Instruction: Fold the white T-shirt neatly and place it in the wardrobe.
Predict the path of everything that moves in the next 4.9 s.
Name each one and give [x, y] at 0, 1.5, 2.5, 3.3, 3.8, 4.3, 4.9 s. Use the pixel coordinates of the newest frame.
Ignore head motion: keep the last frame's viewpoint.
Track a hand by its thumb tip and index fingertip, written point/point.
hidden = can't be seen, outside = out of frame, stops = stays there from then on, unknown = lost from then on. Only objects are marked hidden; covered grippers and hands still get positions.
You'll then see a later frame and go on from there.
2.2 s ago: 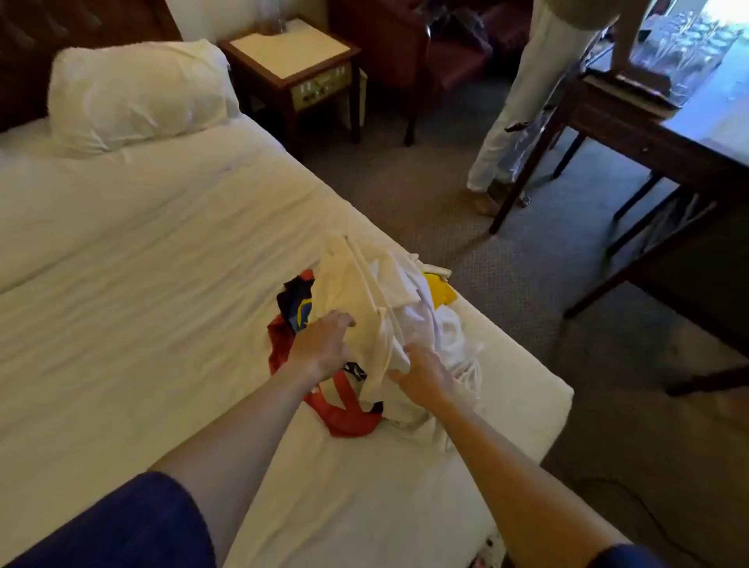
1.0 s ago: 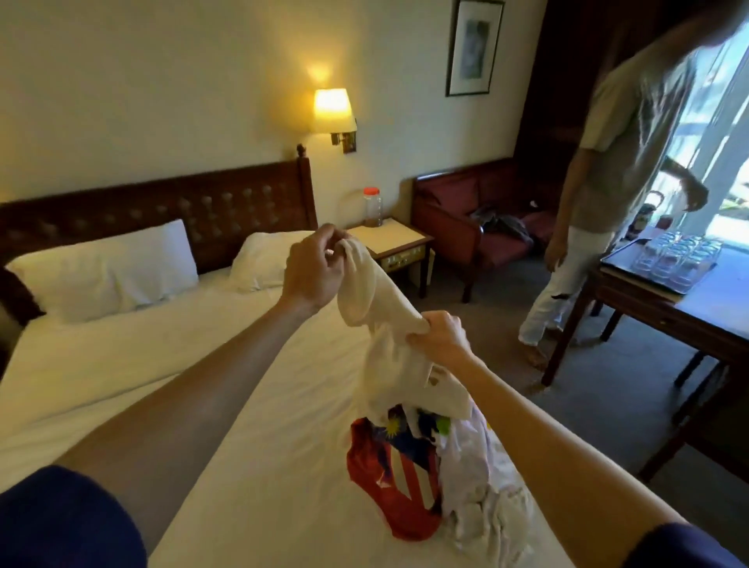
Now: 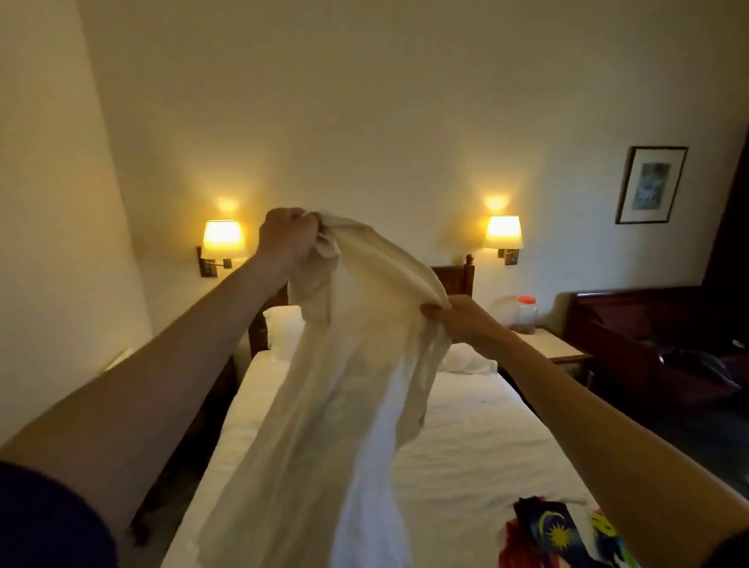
white T-shirt: [345, 392] [361, 370] [310, 475] outside outside outside outside
left hand: [312, 227]/[325, 230] [269, 249]/[275, 263] [196, 350]/[195, 358] [445, 499]/[445, 489] outside outside outside
right hand: [418, 304]/[420, 310] [442, 243]/[446, 266] [355, 388]/[356, 414] outside outside outside outside

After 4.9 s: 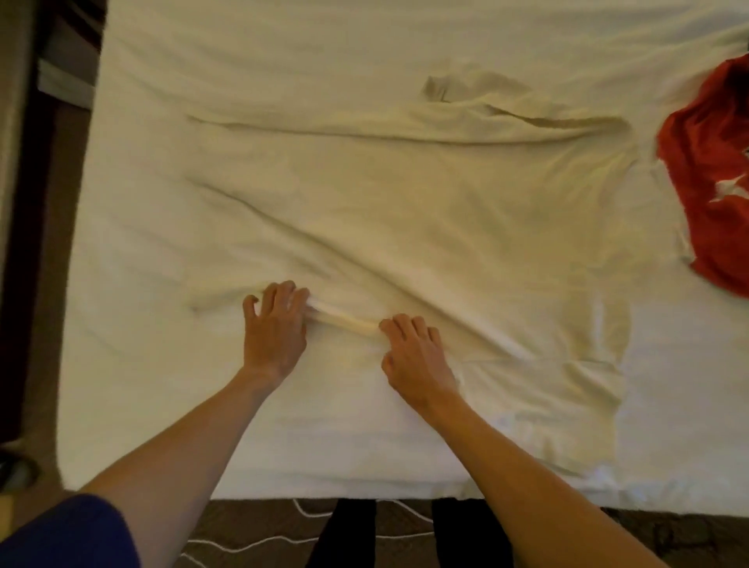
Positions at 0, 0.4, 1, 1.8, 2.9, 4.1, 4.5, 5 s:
white T-shirt: [415, 240] [393, 235] [389, 257] [400, 249] [386, 223] [412, 215] [402, 204] [402, 193]
left hand: [291, 326]/[299, 301] [223, 315]/[241, 308] [205, 379]/[225, 368] [412, 164]/[418, 166] [456, 161]/[450, 131] [242, 115]/[239, 102] [214, 104]/[208, 109] [200, 101]/[175, 93]
right hand: [394, 353]/[386, 330] [373, 333]/[368, 332] [337, 367]/[333, 366] [481, 109]/[499, 80] [558, 147]/[592, 119] [366, 116]/[367, 81] [368, 85]/[374, 91] [361, 103]/[364, 77]

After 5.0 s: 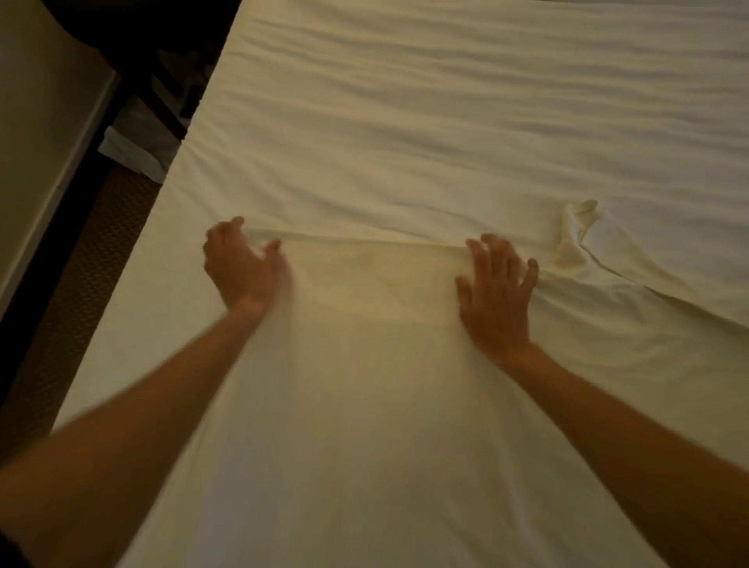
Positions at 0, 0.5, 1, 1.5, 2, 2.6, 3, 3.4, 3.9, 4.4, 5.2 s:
white T-shirt: [503, 410] [496, 404] [498, 437] [492, 474] [466, 477] [463, 492] [494, 518] [510, 523] [510, 517] [542, 476] [523, 429]
left hand: [272, 244]/[244, 230] [250, 270]/[218, 246] [242, 356]/[211, 322] [186, 515]/[162, 461] outside/[237, 541] outside outside outside outside [719, 531]/[705, 467] [667, 419]/[648, 367]
right hand: [462, 282]/[468, 250] [450, 341]/[464, 303] [496, 438]/[519, 392] [498, 559]/[517, 500] outside outside outside outside outside outside [687, 315]/[682, 275]

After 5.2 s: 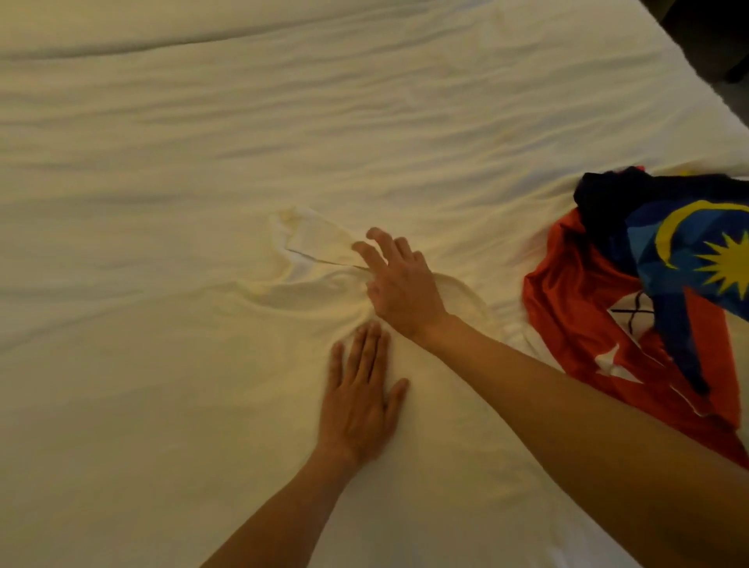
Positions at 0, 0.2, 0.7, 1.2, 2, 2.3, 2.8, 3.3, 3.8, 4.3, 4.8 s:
white T-shirt: [246, 451] [249, 446] [261, 433] [253, 444] [207, 501] [187, 527] [146, 545] [208, 453] [167, 489] [199, 470] [163, 487]
left hand: [399, 378]/[380, 335] [392, 365]/[372, 323] [386, 361]/[371, 321] [383, 367]/[367, 326] outside outside outside [259, 501]/[263, 497] outside outside outside
right hand: [377, 281]/[361, 247] [363, 245]/[363, 239] [388, 290]/[373, 266] [422, 336]/[430, 296] outside outside [460, 516]/[462, 494] [515, 497]/[525, 463] [456, 547]/[463, 474] outside/[194, 527] [191, 535]/[189, 499]

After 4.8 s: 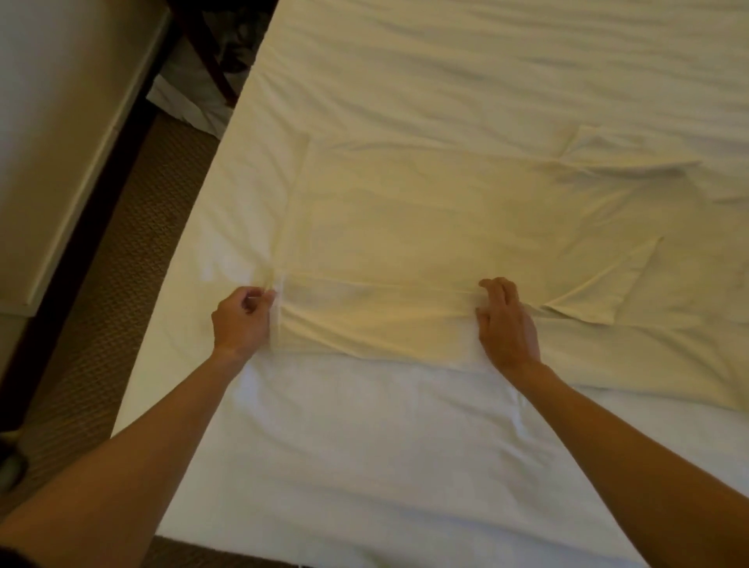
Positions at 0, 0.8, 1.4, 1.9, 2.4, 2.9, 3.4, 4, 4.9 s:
white T-shirt: [497, 263] [491, 266] [496, 264] [503, 265] [497, 264] [489, 262] [532, 262] [516, 265] [492, 264]
left hand: [270, 289]/[266, 298] [271, 318]/[277, 324] [318, 331]/[320, 314] [293, 272]/[291, 270] [309, 331]/[279, 304] [592, 332]/[592, 305] [625, 282]/[631, 275] [601, 344]/[599, 346] [540, 225]/[521, 219]
right hand: [485, 308]/[482, 288] [440, 359]/[447, 323] [435, 362]/[449, 324] [435, 365]/[446, 325] [462, 375]/[465, 338] [639, 348]/[664, 322] [653, 379]/[669, 347] [690, 337]/[695, 339] [635, 251]/[644, 227]

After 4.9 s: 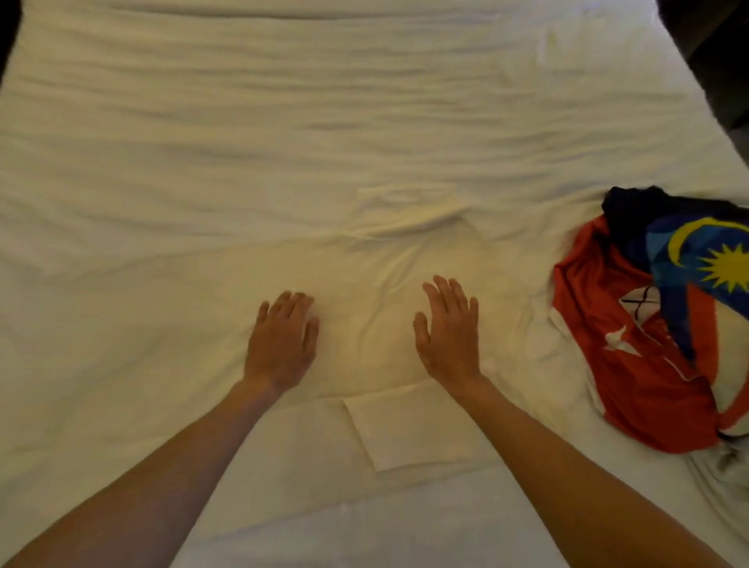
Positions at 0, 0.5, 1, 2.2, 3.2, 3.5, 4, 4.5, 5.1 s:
white T-shirt: [275, 375] [281, 352] [291, 364] [306, 384] [296, 394] [260, 402] [269, 399] [286, 389] [273, 395]
left hand: [313, 319]/[307, 306] [302, 247]/[309, 228] [301, 271]/[305, 270] [199, 340]/[201, 326] [49, 430]/[51, 383] [286, 431]/[300, 401] [409, 410]/[403, 368] [384, 344]/[387, 346] [351, 353]/[350, 343]
right hand: [422, 316]/[427, 288] [411, 211]/[385, 170] [438, 258]/[431, 247] [300, 367]/[295, 341] [315, 396]/[306, 357] [406, 426]/[405, 381] [478, 385]/[472, 382] [465, 306]/[466, 302] [390, 373]/[385, 338]

